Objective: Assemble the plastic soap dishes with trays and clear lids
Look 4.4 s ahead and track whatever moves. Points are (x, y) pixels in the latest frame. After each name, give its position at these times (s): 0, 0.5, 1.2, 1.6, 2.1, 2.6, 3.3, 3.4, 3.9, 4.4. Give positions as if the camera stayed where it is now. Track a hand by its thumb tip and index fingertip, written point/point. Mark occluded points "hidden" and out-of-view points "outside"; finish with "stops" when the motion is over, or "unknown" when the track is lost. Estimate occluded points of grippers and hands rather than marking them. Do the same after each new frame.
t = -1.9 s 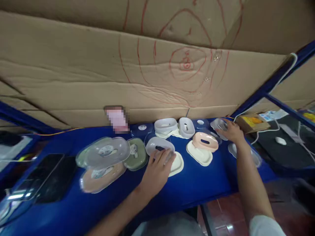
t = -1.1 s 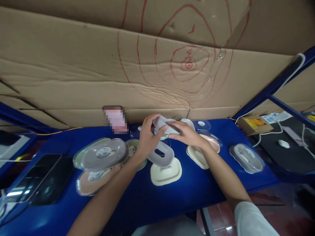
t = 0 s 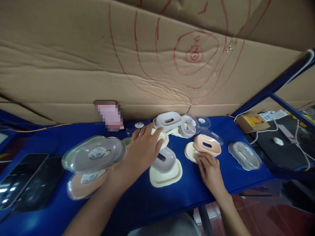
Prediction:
gray slotted soap tray: (163, 158) (166, 164) (162, 163) stops
cream soap dish base: (160, 138) (154, 144) stops
gray slotted soap tray: (245, 156) (242, 153) (181, 133) (169, 122) (170, 118) (173, 118) stops
clear lid with sticker: (245, 153) (242, 151) hidden hidden hidden (194, 124) stops
cream soap dish base: hidden hidden (182, 142) (170, 131) (169, 129) (175, 136) stops
gray slotted soap tray: (98, 155) (98, 155) (98, 155) (98, 155) (98, 155) (98, 155) (98, 155) (98, 155) (116, 155) (125, 156)
clear lid with sticker: (97, 153) (97, 153) (97, 153) (97, 153) (97, 153) (97, 153) (97, 153) (97, 153) (112, 151) (140, 122)
left hand: (160, 138)/(162, 129) (169, 161)/(175, 148) (176, 145)/(172, 121) (166, 127)/(158, 112) (164, 129)/(158, 109) (170, 150)/(178, 141) (129, 201)/(143, 185) (109, 192)/(114, 175) (117, 165)/(113, 137) (124, 171)/(129, 153)
right hand: (198, 161)/(193, 157) (234, 153)/(246, 143) (185, 137)/(180, 116) (176, 126)/(172, 113) (177, 124)/(172, 119) (202, 139)/(200, 130) (207, 148)/(204, 142) (201, 150)/(196, 144) (120, 166)/(110, 145) (136, 148)/(131, 140)

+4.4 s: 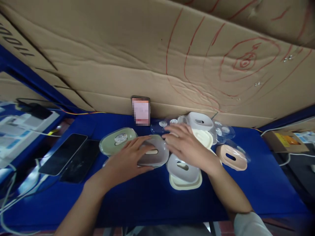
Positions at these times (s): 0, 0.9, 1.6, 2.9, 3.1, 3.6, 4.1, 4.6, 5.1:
gray slotted soap tray: (153, 151) (163, 124) stops
cream soap dish base: (154, 165) (153, 137) (153, 137) (153, 137) (153, 137) (153, 137) (146, 133) (140, 140) (130, 161)
green slotted soap tray: (161, 152) (161, 152) (147, 148) (154, 156) (156, 160) (187, 137) (168, 154) stops
clear lid with sticker: hidden hidden (148, 145) (167, 135) stops
green slotted soap tray: (118, 142) (124, 140) (124, 138) (124, 137) (124, 137) (130, 136) (127, 139) (123, 136) (122, 136)
clear lid with sticker: (121, 138) (122, 139) (121, 135) (117, 121) (116, 120) (114, 123) stops
pink slotted soap tray: (122, 171) (122, 171) (122, 171) (122, 171) (122, 171) (122, 171) (122, 171) (122, 171) (129, 193)
clear lid with sticker: (120, 165) (120, 165) (120, 165) (120, 165) (120, 165) (120, 165) (120, 165) (124, 172) (162, 148)
left hand: (150, 166)/(156, 149) (131, 144)/(132, 134) (124, 134)/(121, 126) (116, 129)/(120, 124) (115, 128)/(119, 123) (135, 141)/(132, 138) (127, 134)/(129, 131) (126, 141)/(131, 138) (134, 222)/(135, 191)
right hand: (166, 147)/(161, 138) (158, 175)/(153, 177) (158, 153)/(159, 147) (157, 170)/(154, 159) (158, 174)/(158, 162) (186, 152)/(182, 142) (148, 179)/(138, 165) (131, 183)/(124, 172) (167, 140)/(162, 136)

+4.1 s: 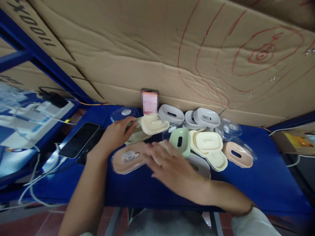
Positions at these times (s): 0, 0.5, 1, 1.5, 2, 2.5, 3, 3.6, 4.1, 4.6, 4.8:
gray slotted soap tray: (198, 165) (198, 165) (198, 165) (195, 169) (216, 157) (220, 144) (220, 144) (212, 147) (217, 139) (216, 142) (216, 142)
cream soap dish base: (194, 180) (194, 180) (194, 180) (194, 180) (194, 180) (196, 173) (212, 161) (216, 127) (216, 127) (254, 136) (252, 139)
cream soap dish base: (155, 124) (149, 131) (140, 149) stops
green slotted soap tray: (135, 130) (132, 127) stops
pink slotted soap tray: (129, 159) (129, 159) (137, 181) (150, 181) (155, 140) (155, 140) (155, 140) (155, 140) (164, 140) (161, 145) (161, 145)
clear lid with sticker: (128, 157) (133, 161) (170, 139) hidden hidden hidden hidden hidden hidden (191, 147) (191, 147)
cream soap dish base: hidden hidden hidden (159, 196) (156, 184) (163, 174) (188, 113) (177, 115) stops
left hand: (137, 125)/(138, 122) (135, 132)/(139, 129) (142, 204)/(144, 176) (146, 194)/(158, 182) (152, 176)/(158, 165) (168, 188)/(175, 183) (194, 133)/(199, 124) (152, 159)/(154, 148) (166, 152)/(171, 143) (144, 166)/(146, 168) (143, 177)/(145, 183)
right hand: (156, 167)/(147, 153) (140, 170)/(134, 159) (176, 131)/(170, 127) (198, 166)/(189, 156) (211, 171)/(202, 163) (190, 193)/(188, 179) (208, 180)/(205, 175) (206, 163)/(205, 152) (210, 147)/(210, 134) (259, 134)/(258, 133) (260, 143)/(258, 139)

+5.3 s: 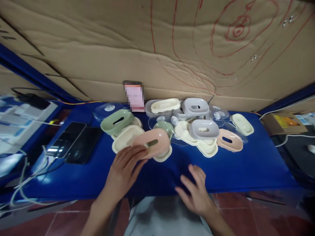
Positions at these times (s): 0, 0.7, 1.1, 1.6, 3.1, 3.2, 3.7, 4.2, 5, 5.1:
gray slotted soap tray: (205, 129) (205, 129) (205, 129) (205, 129) (205, 129) (205, 129) (205, 129) (205, 130) (178, 168) (178, 168)
cream soap dish base: (201, 138) (201, 138) (201, 138) (201, 138) (201, 138) (201, 138) (201, 138) (202, 140) stops
cream soap dish base: (127, 139) (127, 142) (113, 167) (173, 198) hidden hidden hidden hidden hidden hidden
pink slotted soap tray: (151, 144) (167, 181) (160, 164) (194, 173) (183, 168) (182, 168) (171, 173) (169, 177) (109, 163) (109, 163)
clear lid with sticker: hidden hidden hidden hidden (181, 162) (181, 162) (170, 171) (168, 175) (105, 160) (105, 160)
left hand: (144, 160)/(149, 153) (128, 156)/(130, 150) (112, 187)/(113, 179) (160, 203)/(168, 198) (185, 179)/(191, 172) (183, 181)/(188, 170) (166, 183)/(169, 176) (163, 186)/(165, 180) (134, 180)/(132, 170) (155, 183)/(162, 173)
right hand: (183, 184)/(182, 175) (171, 197)/(161, 192) (167, 176)/(158, 173) (197, 187)/(191, 174) (188, 176)/(189, 159) (188, 174)/(187, 158) (183, 181)/(172, 175) (206, 144)/(203, 138) (193, 166)/(188, 155) (199, 157)/(198, 145)

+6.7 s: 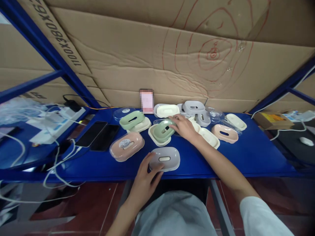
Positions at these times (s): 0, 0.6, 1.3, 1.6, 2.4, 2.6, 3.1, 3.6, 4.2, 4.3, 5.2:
gray slotted soap tray: (164, 159) (173, 155) (193, 159) (242, 153) (246, 149) stops
green slotted soap tray: (164, 130) (164, 130) (164, 130) (164, 130) (174, 141) (175, 151) (168, 154) (167, 156) (166, 157) (166, 157) (164, 143)
clear lid with sticker: (165, 122) (173, 151) (193, 156) (243, 150) (246, 146) stops
cream soap dish base: (158, 138) (158, 138) (158, 138) (159, 136) (173, 155) (175, 161) hidden hidden hidden hidden hidden
clear lid with sticker: (182, 131) (182, 131) (182, 131) (182, 131) (182, 131) (182, 131) (182, 133) (180, 138) (167, 152) (167, 153) (164, 140)
left hand: (159, 171)/(164, 165) (169, 167)/(168, 152) (168, 168)/(169, 152) (169, 159)/(168, 146) (166, 166)/(169, 158) (170, 164)/(172, 153) (163, 166)/(167, 158) (162, 167)/(162, 153) (162, 167)/(155, 145) (162, 167)/(157, 146) (133, 134)/(134, 126)
right hand: (170, 124)/(169, 117) (183, 168)/(179, 157) (202, 170)/(199, 158) (243, 166)/(250, 154) (179, 156)/(173, 147) (188, 160)/(179, 156) (187, 139)/(183, 138) (182, 146)/(183, 134) (178, 164)/(166, 158) (177, 165)/(166, 160) (172, 155)/(166, 142)

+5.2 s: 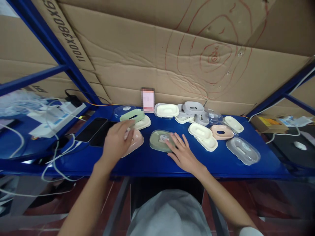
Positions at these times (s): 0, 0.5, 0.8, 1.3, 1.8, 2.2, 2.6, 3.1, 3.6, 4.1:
cream soap dish base: (200, 132) (195, 132) (180, 146) (170, 153) (170, 153) (169, 152) (168, 151) (168, 149) stops
cream soap dish base: (209, 142) (209, 142) (209, 142) (197, 140) (194, 143) (193, 143) (193, 143) hidden hidden hidden
pink slotted soap tray: (221, 132) (221, 132) (221, 132) (221, 132) (221, 132) (221, 132) (209, 135) (192, 140) (189, 138) (195, 133)
green slotted soap tray: (163, 142) (159, 138) (155, 133) stops
clear lid with sticker: (164, 138) (160, 136) (155, 131) stops
left hand: (134, 131)/(135, 123) (161, 152)/(164, 141) (167, 158)/(172, 146) (164, 165)/(169, 156) (164, 165)/(166, 164) (163, 163)/(166, 162) (162, 163)/(165, 161) (163, 162)/(165, 160) (163, 162)/(165, 160) (162, 161)/(167, 157)
right hand: (171, 154)/(166, 141) (197, 141)/(195, 137) (186, 158)/(181, 152) (199, 151)/(196, 145) (197, 153)/(193, 148) (209, 144)/(207, 135) (205, 139)/(205, 134) (186, 149)/(183, 138) (194, 148)/(187, 136) (218, 132)/(220, 126)

